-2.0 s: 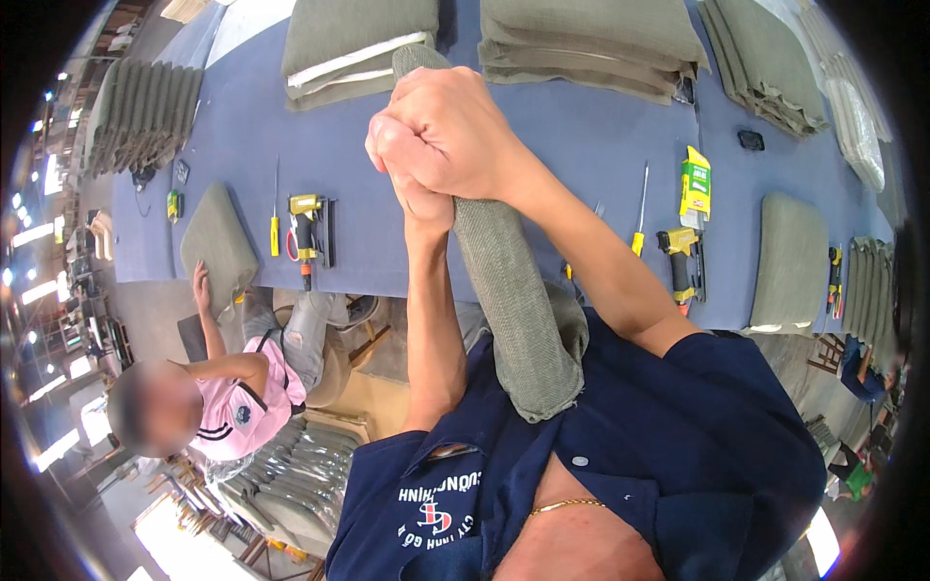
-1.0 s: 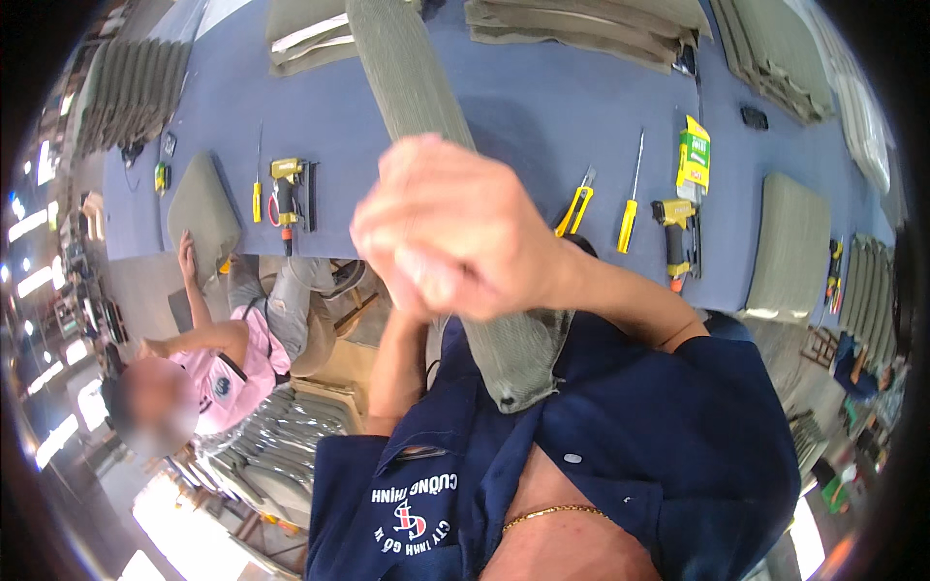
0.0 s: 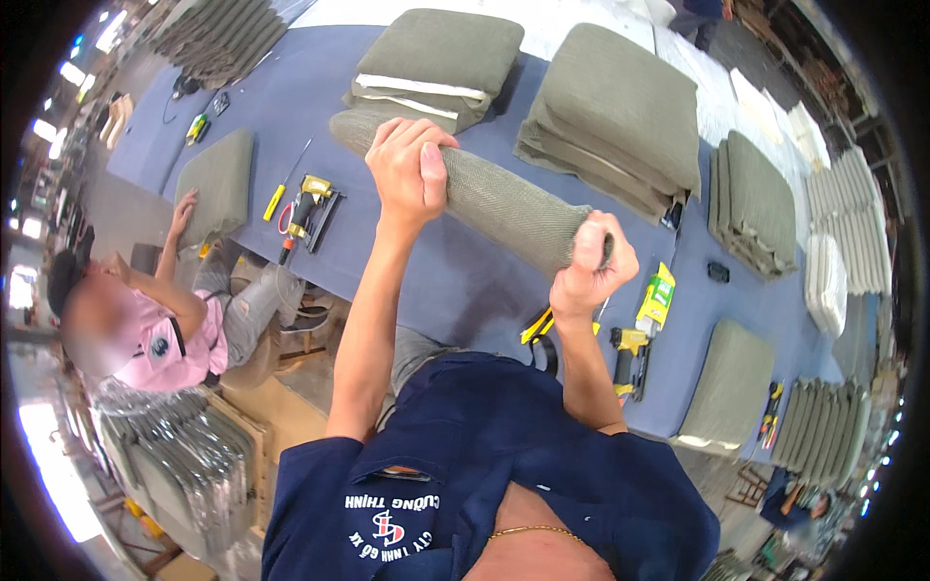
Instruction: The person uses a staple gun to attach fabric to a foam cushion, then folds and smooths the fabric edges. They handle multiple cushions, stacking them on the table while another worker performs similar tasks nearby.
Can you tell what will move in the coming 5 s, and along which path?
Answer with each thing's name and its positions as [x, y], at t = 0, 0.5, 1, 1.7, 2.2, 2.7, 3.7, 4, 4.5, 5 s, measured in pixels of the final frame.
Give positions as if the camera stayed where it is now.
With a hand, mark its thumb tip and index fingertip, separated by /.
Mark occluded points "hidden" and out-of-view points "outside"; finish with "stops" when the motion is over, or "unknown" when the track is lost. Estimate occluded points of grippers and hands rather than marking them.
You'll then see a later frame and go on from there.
olive-green fabric-covered cushion: [491, 200] [457, 212] [452, 218] [426, 201] [426, 325] [392, 324] [469, 246] [431, 228] [429, 199] [441, 209]
left hand: [438, 140]/[444, 145] [373, 136]/[402, 150] [340, 129]/[368, 149] [389, 178]/[424, 182] [308, 339]/[355, 282] [287, 332]/[275, 304] [365, 346]/[373, 301] [279, 282]/[276, 272] [509, 153]/[502, 115] [518, 165]/[493, 140]
right hand: [572, 219]/[583, 241] [510, 169]/[514, 209] [521, 266]/[544, 297] [494, 286]/[527, 313] [580, 239]/[570, 253] [503, 238]/[483, 246] [586, 144]/[551, 150] [563, 154]/[532, 148] [522, 114]/[521, 109] [536, 108]/[529, 129]

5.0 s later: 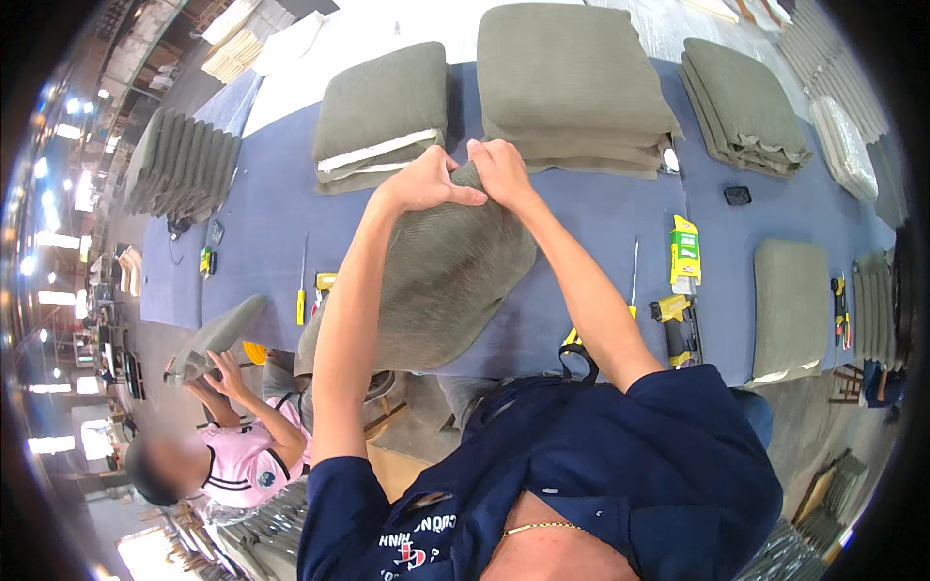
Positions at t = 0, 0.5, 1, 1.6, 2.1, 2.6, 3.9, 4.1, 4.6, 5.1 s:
olive-green fabric-covered cushion: [429, 279] [443, 316] [439, 325] [450, 319] [463, 289] [456, 308] [415, 344] [424, 332] [406, 336] [414, 321]
left hand: [478, 208]/[446, 191] [427, 364]/[374, 345] [429, 321]/[370, 282] [395, 284]/[397, 241] [349, 102]/[394, 89] [385, 129]/[428, 115] [478, 370]/[393, 304] [479, 423]/[393, 358] [458, 424]/[388, 379] [472, 425]/[451, 383]
right hand: [470, 141]/[477, 161] [541, 214]/[528, 211] [472, 334]/[448, 239] [467, 321]/[459, 250] [381, 82]/[374, 85] [383, 101]/[382, 159] [373, 278]/[339, 225] [326, 199]/[334, 192] [341, 189]/[357, 211] [388, 251]/[387, 272]

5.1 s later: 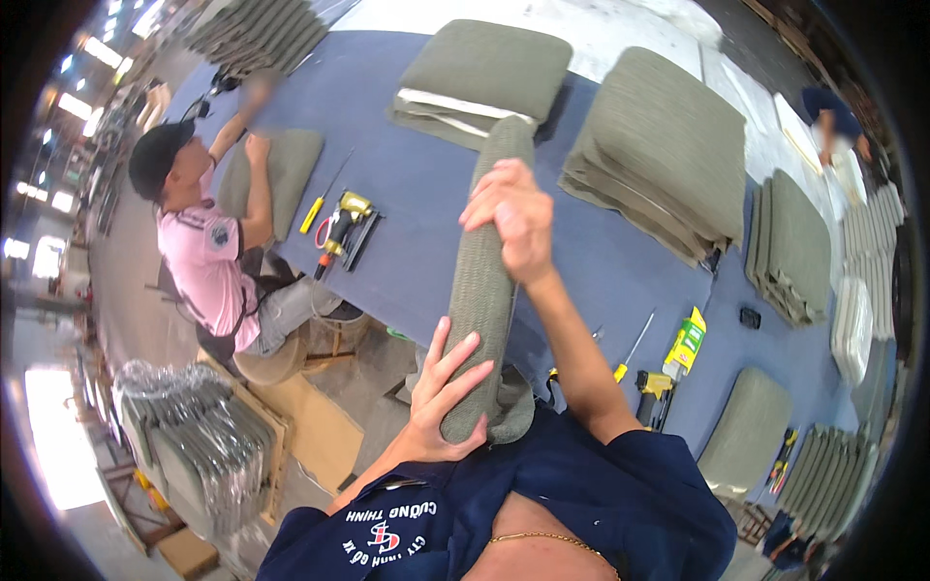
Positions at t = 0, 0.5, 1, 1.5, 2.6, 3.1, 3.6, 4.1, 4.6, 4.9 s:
olive-green fabric-covered cushion: [485, 288] [514, 286] [550, 297] [489, 300] [418, 377] [373, 343] [432, 255] [486, 281] [568, 276] [530, 285]
left hand: [479, 413]/[492, 365] [503, 413]/[520, 378] [515, 432]/[552, 403] [416, 433]/[401, 341] [365, 481]/[331, 401] [328, 461]/[292, 433] [474, 313]/[393, 276] [370, 248]/[355, 225] [406, 268]/[440, 252] [364, 287]/[402, 274]
right hand: [502, 207]/[479, 225] [543, 111]/[524, 124] [627, 165]/[590, 171] [617, 148]/[570, 170] [526, 232]/[506, 256] [522, 161]/[488, 168] [421, 298]/[475, 203] [504, 366]/[520, 326] [704, 308]/[678, 294] [700, 303]/[679, 287]

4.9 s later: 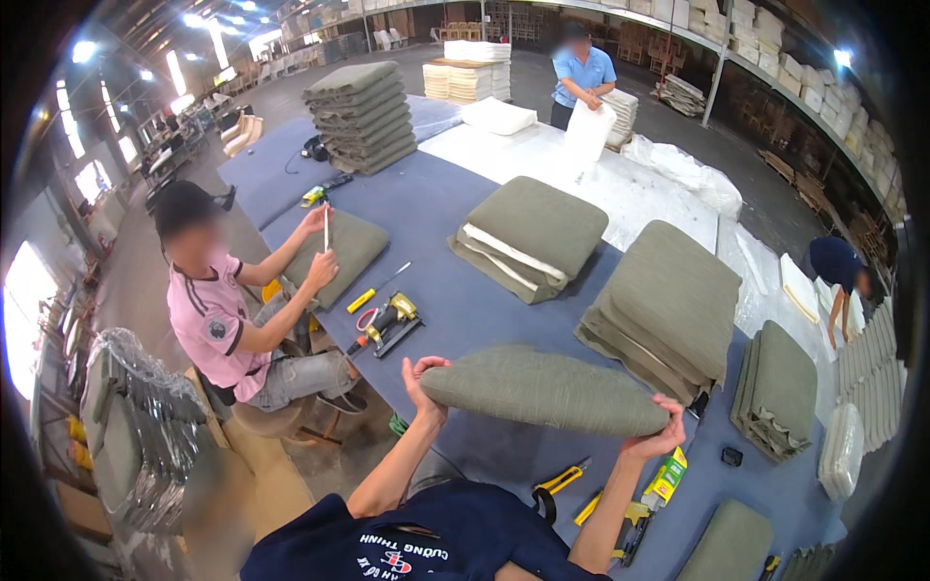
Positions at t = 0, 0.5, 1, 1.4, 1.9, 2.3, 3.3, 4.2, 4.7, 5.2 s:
olive-green fabric-covered cushion: [541, 392] [501, 360] [496, 344] [472, 413] [478, 438] [489, 428] [477, 422] [475, 455] [471, 449] [479, 442]
left hand: [403, 363]/[437, 364] [503, 377]/[496, 328] [511, 329]/[497, 305] [476, 455]/[497, 431] [447, 485]/[484, 461] [453, 451]/[483, 444] [469, 450]/[497, 433] [318, 287]/[335, 226] [258, 174]/[265, 111] [393, 440]/[394, 429]
right hand: [679, 420]/[662, 407] [535, 346]/[531, 331] [515, 285]/[519, 290] [517, 402]/[529, 402] [514, 398]/[520, 388] [513, 389]/[522, 387] [507, 382]/[516, 383] [496, 394]/[502, 387] [498, 400]/[504, 392] [483, 394]/[496, 396]

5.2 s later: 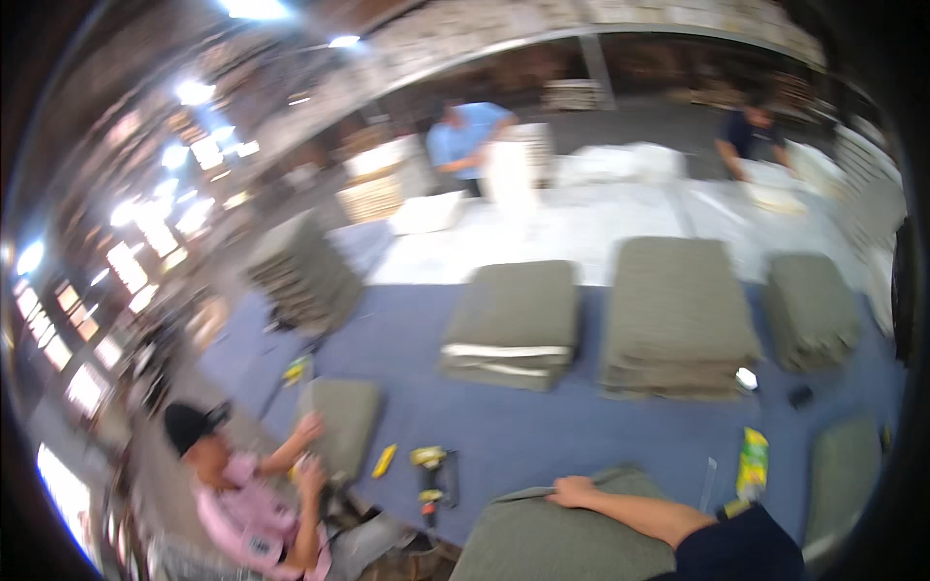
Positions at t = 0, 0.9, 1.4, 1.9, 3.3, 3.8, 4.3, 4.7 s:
olive-green fabric-covered cushion: [559, 540] [557, 528] [588, 502] [570, 464] [566, 444] [567, 469] [605, 518] [606, 511]
left hand: outside outside/[539, 575] [553, 546]/[554, 517] [616, 461]/[604, 422] [618, 410]/[606, 381] [631, 461]/[610, 442] [631, 579]/[645, 544] outside/[658, 544]
right hand: [542, 500]/[556, 493] [542, 481]/[556, 485] [588, 436]/[595, 427] [627, 457]/[644, 405] [620, 367]/[624, 372] [645, 409]/[647, 424] [654, 544]/[657, 537] [628, 529]/[629, 538]

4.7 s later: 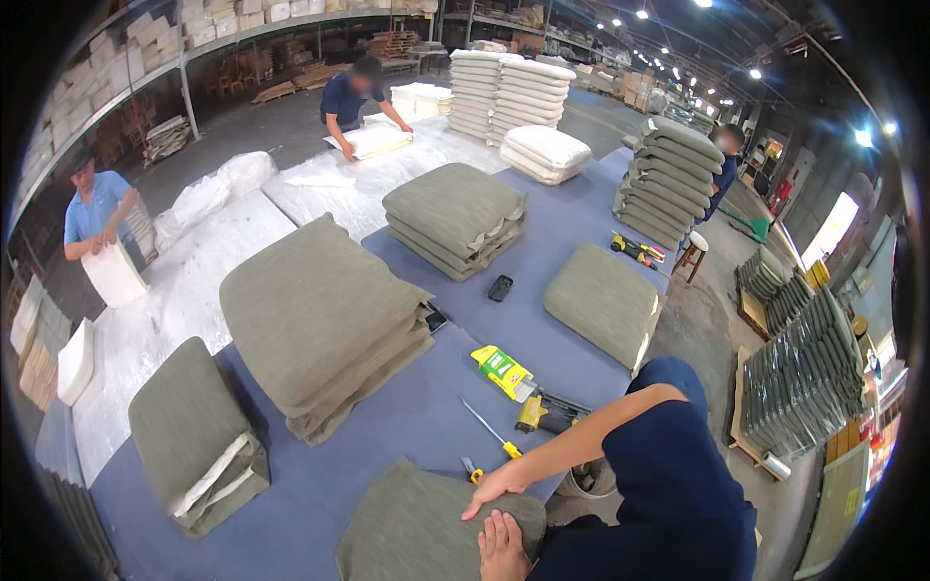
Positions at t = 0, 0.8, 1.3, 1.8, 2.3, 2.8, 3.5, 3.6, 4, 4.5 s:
olive-green fabric-covered cushion: [429, 530] [447, 513] outside outside outside outside [342, 569] [342, 564] outside [446, 578]
left hand: [526, 545]/[504, 512] [483, 548]/[455, 514] outside outside outside outside outside outside outside outside
right hand: [464, 520]/[474, 516] [434, 487]/[418, 486] [447, 483]/[417, 471] [387, 519]/[361, 502] outside outside outside outside outside [387, 574]/[367, 571]

